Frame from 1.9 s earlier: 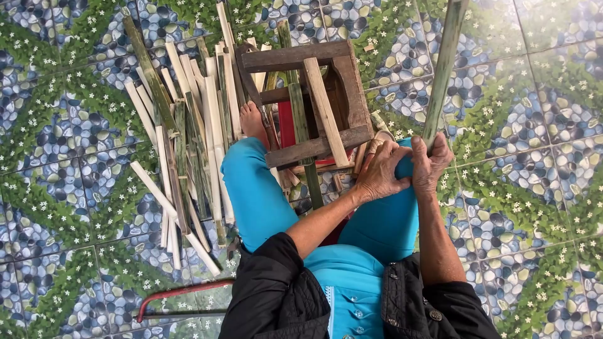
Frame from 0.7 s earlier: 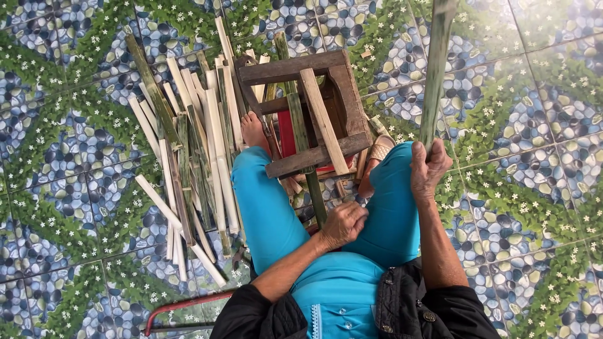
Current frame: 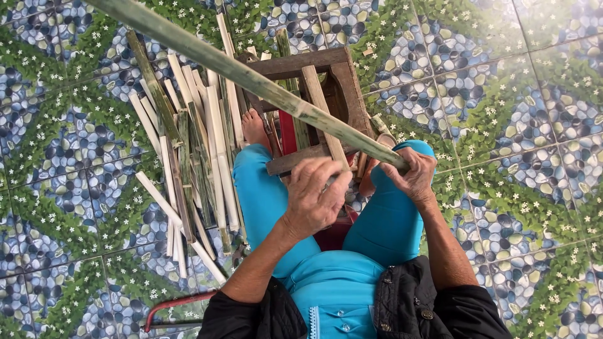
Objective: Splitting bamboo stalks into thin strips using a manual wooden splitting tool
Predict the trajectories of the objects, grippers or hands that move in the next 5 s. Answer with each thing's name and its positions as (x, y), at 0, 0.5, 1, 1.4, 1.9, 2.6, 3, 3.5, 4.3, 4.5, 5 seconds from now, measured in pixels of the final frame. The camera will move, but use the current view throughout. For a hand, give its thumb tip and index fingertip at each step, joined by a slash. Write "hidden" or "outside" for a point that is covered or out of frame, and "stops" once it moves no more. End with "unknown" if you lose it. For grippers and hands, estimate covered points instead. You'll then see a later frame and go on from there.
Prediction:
long green bamboo strip: (259, 85) (218, 80) (202, 92) (198, 114) (228, 131) (432, 116) (421, 122) (410, 124) (378, 117) (381, 119) (375, 125)
left hand: (343, 183)/(353, 177) (339, 150)/(348, 133) (331, 141)/(341, 136) (326, 141)/(332, 138) (339, 181)/(345, 180) (321, 182)/(330, 177) (318, 231)/(329, 225) (297, 105)/(302, 94) (314, 82)/(323, 72) (323, 75)/(327, 66) (314, 79)/(321, 74)
right hand: (382, 162)/(394, 159) (383, 169)/(395, 166) (379, 170)/(393, 167) (378, 168)/(394, 165) (360, 214)/(360, 200) (409, 190)/(406, 204) (406, 194)/(405, 205) (398, 192)/(397, 207) (380, 194)/(383, 205) (380, 190)/(384, 204) (376, 190)/(381, 205)

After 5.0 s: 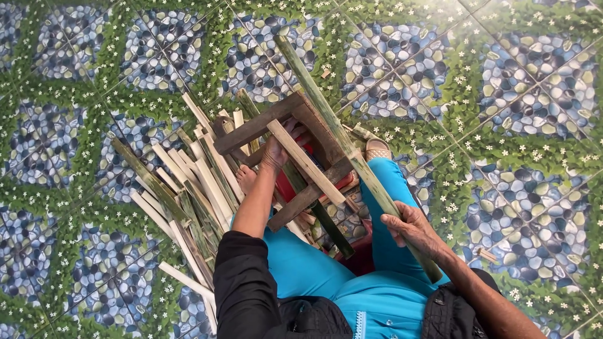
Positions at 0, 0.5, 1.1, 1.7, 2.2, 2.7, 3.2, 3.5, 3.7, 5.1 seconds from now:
left hand: (286, 128)/(291, 121) (291, 127)/(295, 120) (307, 143)/(310, 133) (292, 133)/(296, 117) (297, 152)/(307, 131) (293, 167)/(301, 162) (290, 162)/(297, 157) (286, 163)/(293, 159) (282, 170)/(288, 166) (288, 197)/(289, 186)

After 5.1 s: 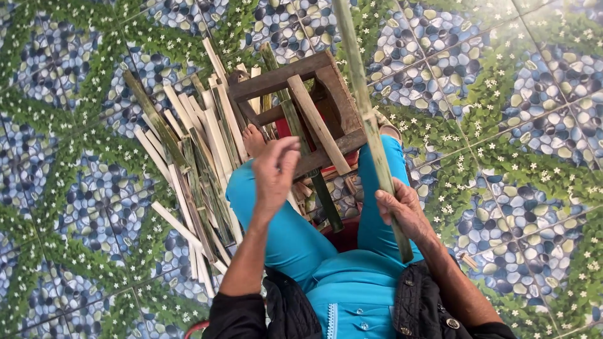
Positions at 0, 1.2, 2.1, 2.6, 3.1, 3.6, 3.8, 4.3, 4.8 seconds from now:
long green bamboo strip: (368, 118) (332, 95) (235, 163) (185, 195) (183, 194) (188, 171) (197, 132) (278, 78) (317, 82)
short pale wooden slat: (318, 123) (318, 123) (318, 123) (318, 123) (313, 114) (316, 100) (328, 88) (358, 77) (378, 83)
left hand: (294, 151)/(297, 140) (324, 163)/(320, 135) (313, 192)/(290, 181) (220, 196)/(221, 177) (212, 200)/(221, 179) (220, 181)/(231, 163) (216, 140)/(230, 125) (217, 21)/(256, 21) (289, 37)/(321, 41)
right hand: (375, 190)/(381, 203) (375, 199)/(380, 200) (378, 219)/(381, 205) (331, 235)/(334, 232) (311, 149)/(316, 117) (333, 128)/(331, 98) (342, 127)/(343, 103) (352, 114)/(347, 102) (357, 116)/(356, 112)

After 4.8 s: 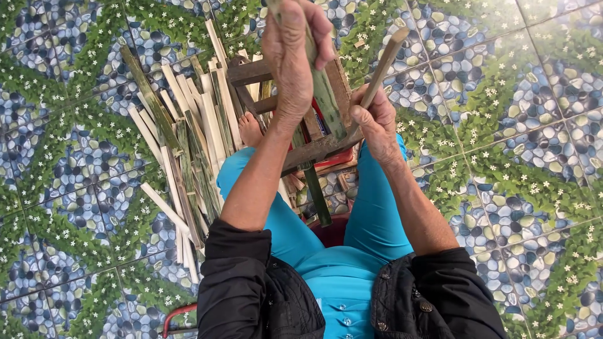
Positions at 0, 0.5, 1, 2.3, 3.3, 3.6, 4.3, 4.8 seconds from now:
long green bamboo strip: (316, 66) (330, 23) (362, 37) (361, 56) (302, 54) (287, 53) (259, 39) (256, 40)
short pale wooden slat: (379, 77) (359, 98) (361, 90) (354, 129) (326, 107) (294, 100) (288, 109) (290, 109)
left hand: (290, 15)/(323, 24) (333, 43)/(352, 13) (348, 90)/(375, 69) (377, 115)/(373, 112) (330, 64)/(339, 79) (279, 53)/(298, 64) (276, 68)/(294, 77) (277, 70)/(295, 77)
right hand: (354, 108)/(353, 104) (343, 121)/(339, 102) (341, 129)/(354, 97) (341, 113)/(323, 95) (339, 65)/(331, 44) (331, 172)/(322, 115) (315, 176)/(305, 144) (320, 177)/(311, 145)

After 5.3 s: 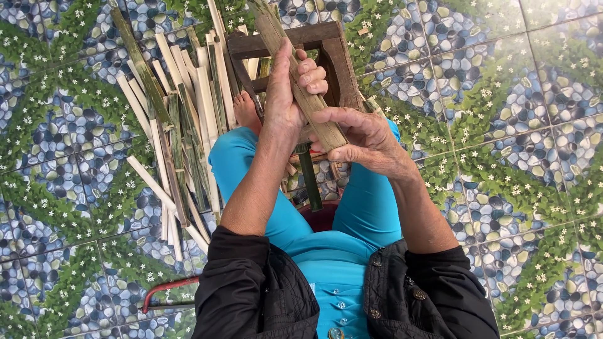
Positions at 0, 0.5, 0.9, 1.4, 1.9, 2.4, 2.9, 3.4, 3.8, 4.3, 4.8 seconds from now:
long green bamboo strip: (261, 8) (264, 9) (261, 8) (291, 30) (289, 33) (281, 29) hidden hidden hidden hidden hidden
left hand: (282, 41)/(301, 54) (286, 42)/(302, 55) (289, 44)/(303, 56) (286, 39)/(306, 45) (285, 43)/(306, 44) (286, 49)/(301, 56) (299, 54)/(311, 84) (308, 63)/(314, 73) (275, 67)/(321, 74) (288, 67)/(327, 79) (281, 66)/(322, 81)
right hand: (333, 156)/(316, 117) (333, 157)/(320, 121) (335, 156)/(324, 121) (325, 172)/(313, 131) (326, 173)/(316, 142) (326, 173)/(317, 143) (319, 153)/(330, 121) (322, 139)/(330, 114) (316, 143)/(332, 118) (323, 142)/(340, 117) (325, 153)/(331, 121)

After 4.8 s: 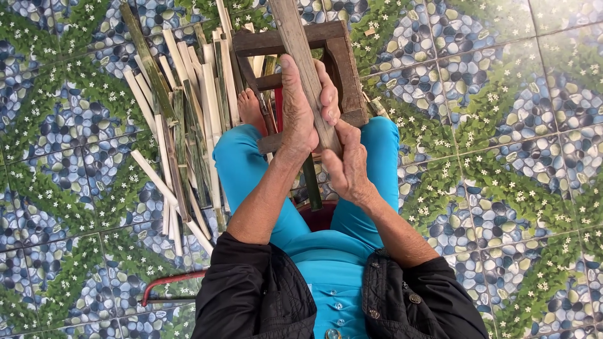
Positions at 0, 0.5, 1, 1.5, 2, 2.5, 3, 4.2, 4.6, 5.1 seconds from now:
long green bamboo strip: hidden hidden hidden (288, 0) (290, 3) (292, 4) (292, 5) (258, 8) (234, 20) (333, 83)
short pale wooden slat: (309, 75) (310, 84) (310, 84) (310, 87) (310, 90) (311, 91) (311, 93) (296, 91) (279, 105) (321, 157)
left hand: (283, 63)/(324, 80) (288, 66)/(326, 85) (289, 66)/(326, 85) (290, 70)/(327, 88) (287, 74)/(327, 93) (289, 75)/(327, 93) (290, 75)/(327, 94) (264, 62)/(303, 77) (249, 89)/(292, 97) (325, 160)/(329, 173)
right hand: (326, 152)/(332, 121) (333, 146)/(321, 134) (328, 150)/(316, 143) (325, 173)/(318, 160) (322, 176)/(314, 160) (322, 177)/(314, 160) (323, 179)/(315, 159) (335, 173)/(332, 150) (337, 179)/(334, 160) (362, 163)/(352, 153)

